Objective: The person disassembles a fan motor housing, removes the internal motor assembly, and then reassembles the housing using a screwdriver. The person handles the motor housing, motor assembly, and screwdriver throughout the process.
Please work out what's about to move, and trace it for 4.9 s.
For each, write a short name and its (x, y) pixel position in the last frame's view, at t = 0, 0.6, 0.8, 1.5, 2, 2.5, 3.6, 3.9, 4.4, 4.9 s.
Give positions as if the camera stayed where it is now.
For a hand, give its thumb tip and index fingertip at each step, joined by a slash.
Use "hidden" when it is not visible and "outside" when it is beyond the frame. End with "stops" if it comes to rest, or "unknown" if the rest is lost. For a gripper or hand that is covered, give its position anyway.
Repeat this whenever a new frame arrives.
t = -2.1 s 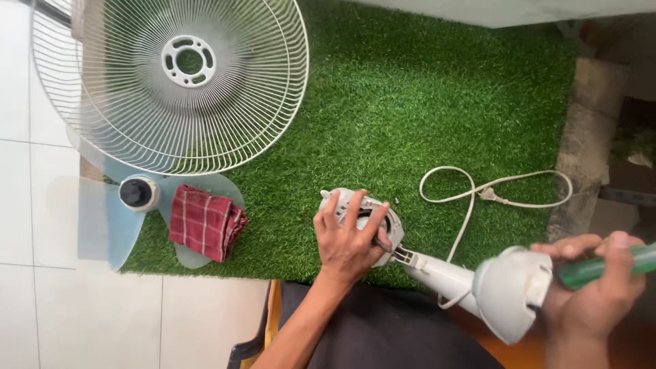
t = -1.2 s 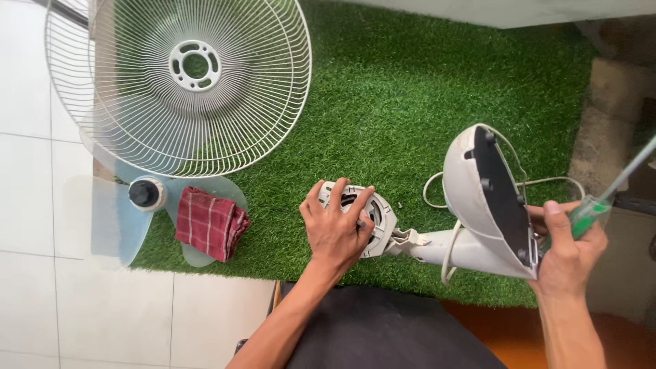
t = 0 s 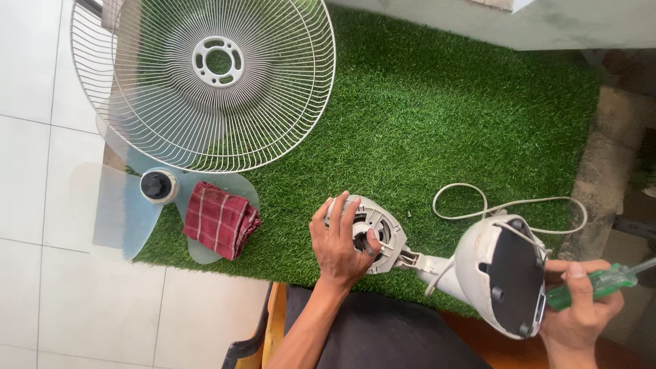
white fan body with motor housing, stand and cord: (443, 273) (449, 276) (450, 271) (441, 251) (432, 260) (433, 264) (458, 261) (462, 257) (457, 258) (458, 263)
green-handled screwdriver: (620, 276) (570, 205) (569, 201) (562, 200) (400, 195) (421, 182) (404, 218) (403, 209) stops
left hand: (369, 228)/(355, 199) (365, 231)/(367, 205) (365, 231)/(368, 204) (371, 231)/(371, 213) (371, 230)/(368, 215) (375, 230)/(370, 217) (374, 256)/(381, 249) stops
right hand: (575, 271)/(565, 284) (539, 226)/(533, 227) (539, 217)/(534, 216) (531, 206)/(531, 211) (407, 212)/(413, 206) (412, 209)/(415, 207) (389, 243)/(390, 234) (390, 235)/(391, 230) stops

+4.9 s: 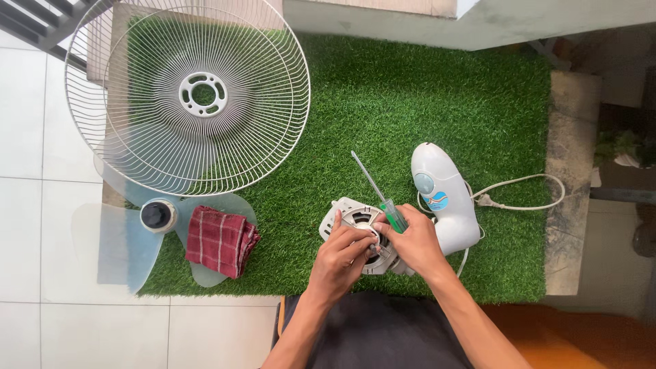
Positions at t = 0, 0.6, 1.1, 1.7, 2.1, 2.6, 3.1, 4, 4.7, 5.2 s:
white fan body with motor housing, stand and cord: (445, 239) (435, 245) (435, 246) (434, 244) (446, 231) (453, 223) (444, 226) (451, 221) (458, 221) (460, 220)
green-handled screwdriver: (386, 204) (436, 256) (433, 260) (422, 254) (406, 249) (412, 246) (403, 256) (407, 255) (411, 253) (404, 253)
right hand: (377, 225)/(381, 222) (453, 283)/(451, 253) (443, 284)/(444, 253) (438, 284)/(425, 252) (413, 270)/(412, 254) (415, 277)/(407, 244) (406, 276)/(404, 243) (412, 273)/(415, 249) (413, 274)/(413, 247) (411, 275)/(411, 244)

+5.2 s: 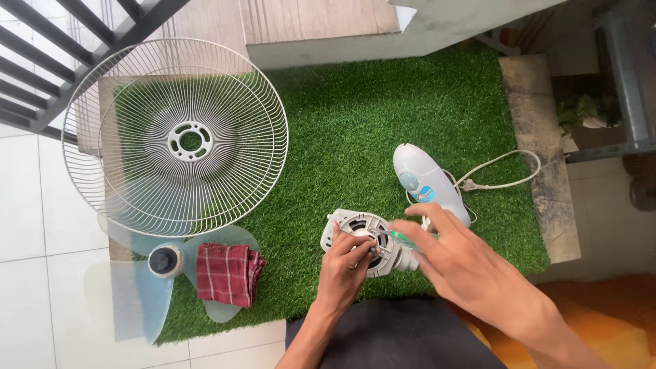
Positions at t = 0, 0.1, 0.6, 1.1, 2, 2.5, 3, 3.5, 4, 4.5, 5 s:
white fan body with motor housing, stand and cord: (445, 203) (439, 212) (439, 213) (439, 208) (438, 210) (437, 214) (438, 212) (439, 211) (440, 207) (439, 209) (437, 217)

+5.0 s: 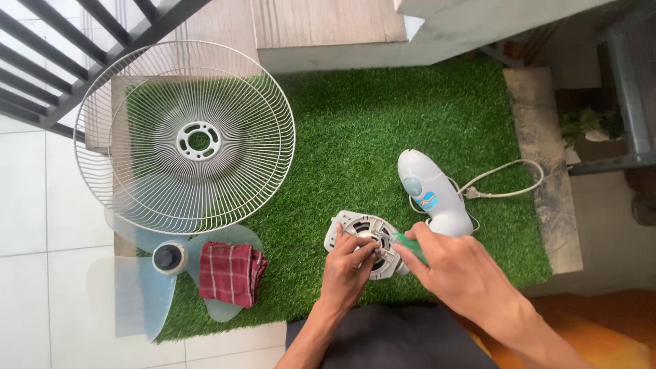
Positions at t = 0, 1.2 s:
right hand: (403, 252)/(413, 234) (416, 267)/(397, 252)

